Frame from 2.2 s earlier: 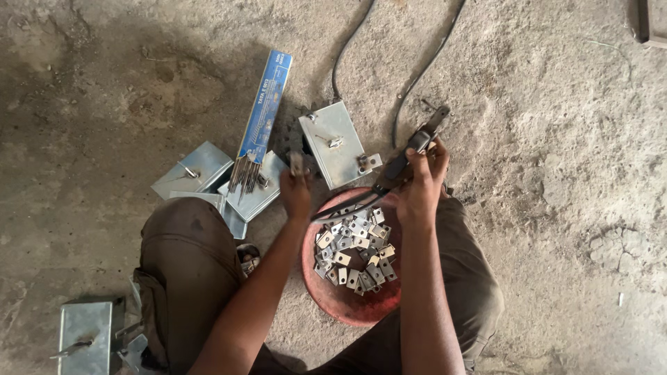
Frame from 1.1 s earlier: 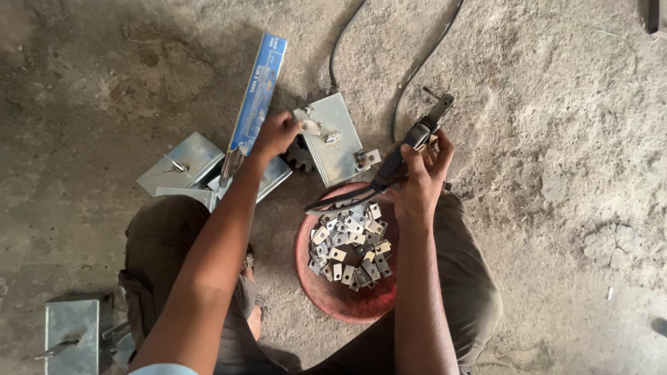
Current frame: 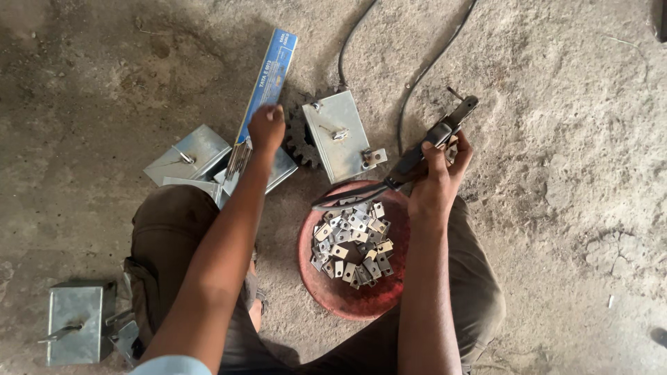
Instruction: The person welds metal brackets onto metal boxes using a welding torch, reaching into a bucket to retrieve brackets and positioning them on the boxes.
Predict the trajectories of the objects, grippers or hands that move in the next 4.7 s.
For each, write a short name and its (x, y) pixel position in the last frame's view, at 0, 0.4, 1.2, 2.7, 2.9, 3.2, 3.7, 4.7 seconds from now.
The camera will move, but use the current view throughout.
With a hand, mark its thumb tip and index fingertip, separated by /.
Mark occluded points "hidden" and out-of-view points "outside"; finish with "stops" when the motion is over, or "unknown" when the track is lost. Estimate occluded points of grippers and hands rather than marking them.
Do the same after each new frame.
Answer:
black welding electrode holder: (436, 139) (519, 168) (588, 237) (568, 257) (568, 247) (560, 206) (536, 218) (543, 202)
metal box with welded bracket: (339, 136) (331, 138) (339, 240) (357, 236) stops
small metal bracket with hole: hidden hidden (315, 156) hidden hidden (307, 135) (289, 189) (297, 235)
short welding electrode stub: (455, 94) hidden hidden (588, 200) (587, 192) (583, 154) (559, 177) (567, 162)
left hand: (280, 108)/(278, 110) (330, 168)/(316, 167) (329, 259)/(309, 249) (321, 170)/(316, 169) (318, 162)/(314, 161) (305, 134)/(298, 134) (283, 184)/(283, 192) (300, 242)/(293, 236)
right hand: (428, 147)/(454, 129) (519, 174)/(539, 158) (611, 251)/(597, 232) (565, 267)/(563, 247) (565, 260)/(565, 241) (555, 222)/(579, 204) (530, 220)/(556, 212) (538, 203)/(564, 198)

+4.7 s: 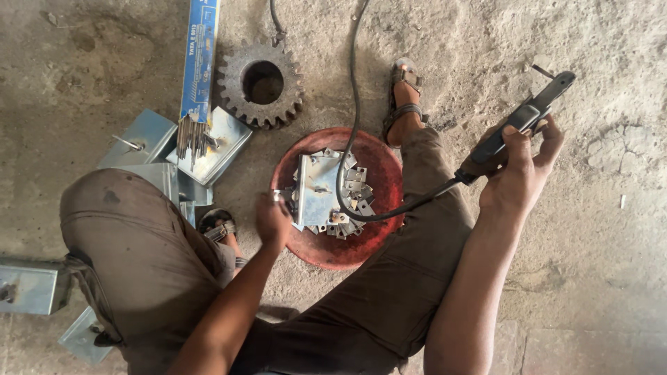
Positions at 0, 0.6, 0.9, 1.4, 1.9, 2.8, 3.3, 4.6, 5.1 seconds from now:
black welding electrode holder: (518, 125) (520, 131) (517, 131) (523, 132) (559, 145) (581, 128) (568, 112) (278, 107) (270, 105)
metal box with welded bracket: (320, 191) (326, 192) (329, 193) (331, 187) (326, 179) (261, 89) (260, 81) stops
small metal bracket with hole: (280, 197) (286, 194) (286, 194) (286, 194) (286, 194) hidden hidden (257, 73) (259, 81)
short welding electrode stub: (543, 72) (550, 76) (545, 77) (552, 77) hidden hidden (635, 53) (272, 55) (263, 61)
left hand: (285, 203)/(278, 198) (323, 216)/(303, 206) (342, 220)/(313, 205) (339, 212)/(323, 217) (331, 203)/(315, 195) (292, 126)/(299, 122) (290, 190)/(290, 185) (256, 86)/(250, 80) (258, 90)/(256, 91)
right hand: (510, 128)/(542, 116) (513, 134)/(545, 122) (510, 133)/(544, 122) (517, 136)/(549, 123) (555, 146)/(597, 143) (567, 129)/(617, 127) (549, 116)/(606, 107) (265, 120)/(297, 89) (256, 120)/(289, 91)

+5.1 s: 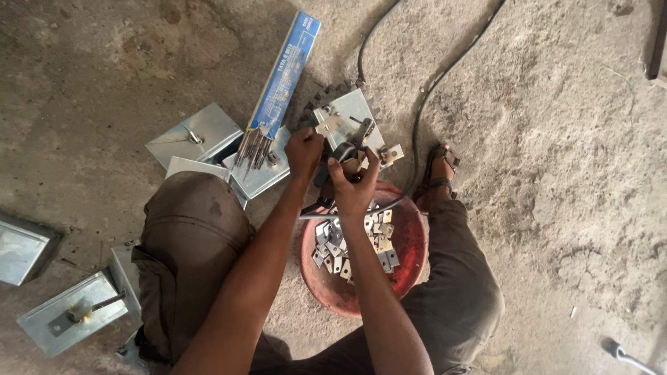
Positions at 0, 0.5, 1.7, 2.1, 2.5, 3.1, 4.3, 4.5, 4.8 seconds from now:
black welding electrode holder: (346, 154) (329, 148) (326, 148) (327, 150) hidden hidden (336, 155) (358, 154) (404, 200)
small metal bracket with hole: (327, 127) (311, 123) (316, 128) (317, 124) hidden hidden hidden hidden (306, 120)
short welding electrode stub: (356, 120) (339, 120) hidden hidden hidden hidden hidden hidden (413, 149)
left hand: (319, 133)/(316, 132) (303, 127)/(303, 130) (310, 132)/(305, 134) (311, 128)/(305, 131) (311, 137)/(306, 138) (305, 131)/(302, 131) (298, 127)/(294, 128) stops
right hand: (333, 162)/(363, 148) (314, 156)/(348, 146) (305, 154)/(342, 141) (333, 162)/(353, 159) (327, 165)/(343, 158) (314, 162)/(333, 151) (317, 159)/(352, 144) (341, 165)/(380, 148) (401, 210)/(424, 178)

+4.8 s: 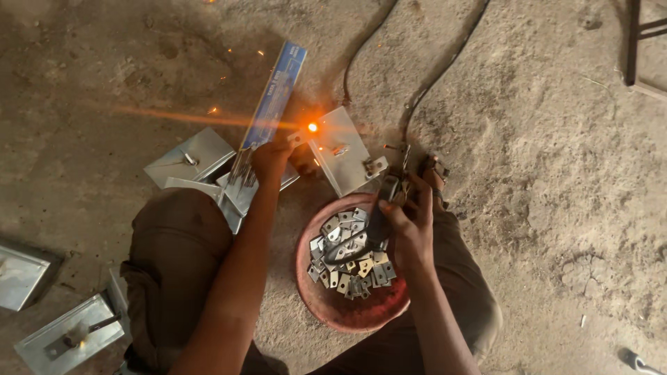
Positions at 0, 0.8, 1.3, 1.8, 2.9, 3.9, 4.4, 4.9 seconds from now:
black welding electrode holder: (390, 196) (410, 206) (372, 199) (357, 199) (349, 191) (350, 190) (350, 191) hidden
metal box with welded bracket: (341, 151) (314, 148) (311, 171) (297, 168) (287, 161) (287, 158) (298, 167) hidden
small metal bracket with hole: (298, 138) (323, 100) (341, 151) (339, 158) hidden hidden (341, 150) hidden
short welding electrode stub: (393, 147) (418, 155) hidden hidden hidden hidden hidden hidden
left hand: (293, 145)/(284, 148) (300, 166)/(273, 165) (297, 135)/(277, 134) (289, 127)/(275, 126) (285, 124)/(263, 120) (284, 122)/(259, 122) (289, 124)/(272, 126) (289, 124)/(268, 128)
right hand: (387, 205)/(407, 174) (405, 219)/(425, 185) (355, 208)/(383, 183) (343, 207)/(364, 179) (335, 203)/(358, 171) (332, 200)/(355, 174) (337, 206)/(359, 178) (350, 202)/(378, 177)

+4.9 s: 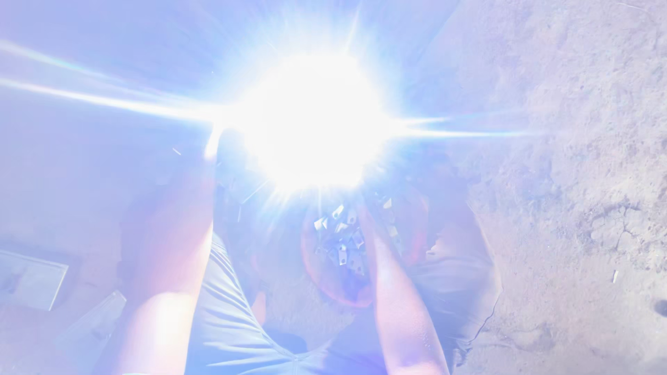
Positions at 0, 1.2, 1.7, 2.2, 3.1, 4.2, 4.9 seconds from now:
black welding electrode holder: hidden (389, 154) (420, 137) (507, 161) (503, 197) (518, 174) (504, 157)
metal box with welded bracket: hidden (288, 148) (280, 153) (284, 148) outside hidden hidden
small metal bracket with hole: hidden (330, 127) (332, 143) (333, 138) hidden hidden hidden
short welding electrode stub: hidden (405, 106) (438, 94) (545, 112) hidden hidden hidden
left hand: (273, 107)/(256, 114) (275, 107)/(263, 113) (273, 123)/(264, 114) (278, 115)/(264, 104) outside (242, 141)/(239, 142) (265, 234)/(261, 228)
right hand: (339, 174)/(363, 146) (388, 152)/(408, 133) (413, 145)/(437, 129) (512, 173)/(532, 153) (511, 203)/(516, 185) (567, 175)/(534, 149) (541, 152)/(517, 143)

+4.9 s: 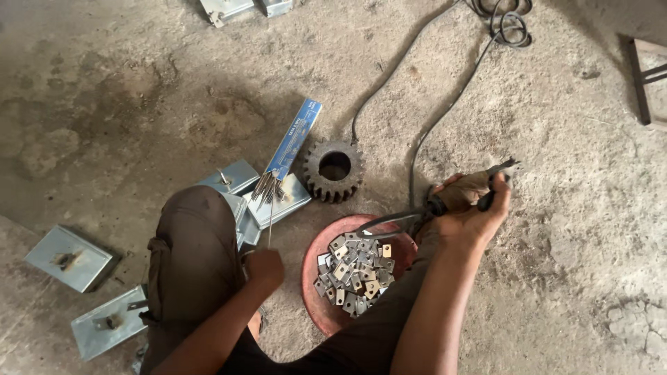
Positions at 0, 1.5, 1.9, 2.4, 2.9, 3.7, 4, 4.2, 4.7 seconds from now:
black welding electrode holder: (471, 189) (416, 172) (411, 177) (411, 180) (419, 167) (451, 195) (463, 206) (476, 218) (509, 218)
long welding electrode rod: (271, 222) (285, 125) (301, 131) (294, 134) (304, 131) hidden hidden hidden hidden
metal box with centre pin: hidden hidden hidden hidden hidden (209, 238) (212, 240) (220, 241) (228, 231)
left hand: (276, 271)/(272, 265) (336, 118)/(328, 125) (337, 135)/(331, 132) (337, 138)/(328, 137) (331, 131)/(335, 129) (187, 258)/(173, 239) (215, 279)/(172, 262) (242, 274)/(194, 243) (218, 216)/(174, 193)
right hand: (497, 182)/(481, 178) (398, 177)/(417, 179) (396, 185)/(412, 182) (396, 186)/(408, 184) (404, 189)/(419, 177) (433, 177)/(441, 169) (459, 182)/(461, 177) (482, 187)/(478, 184) (524, 203)/(502, 199)

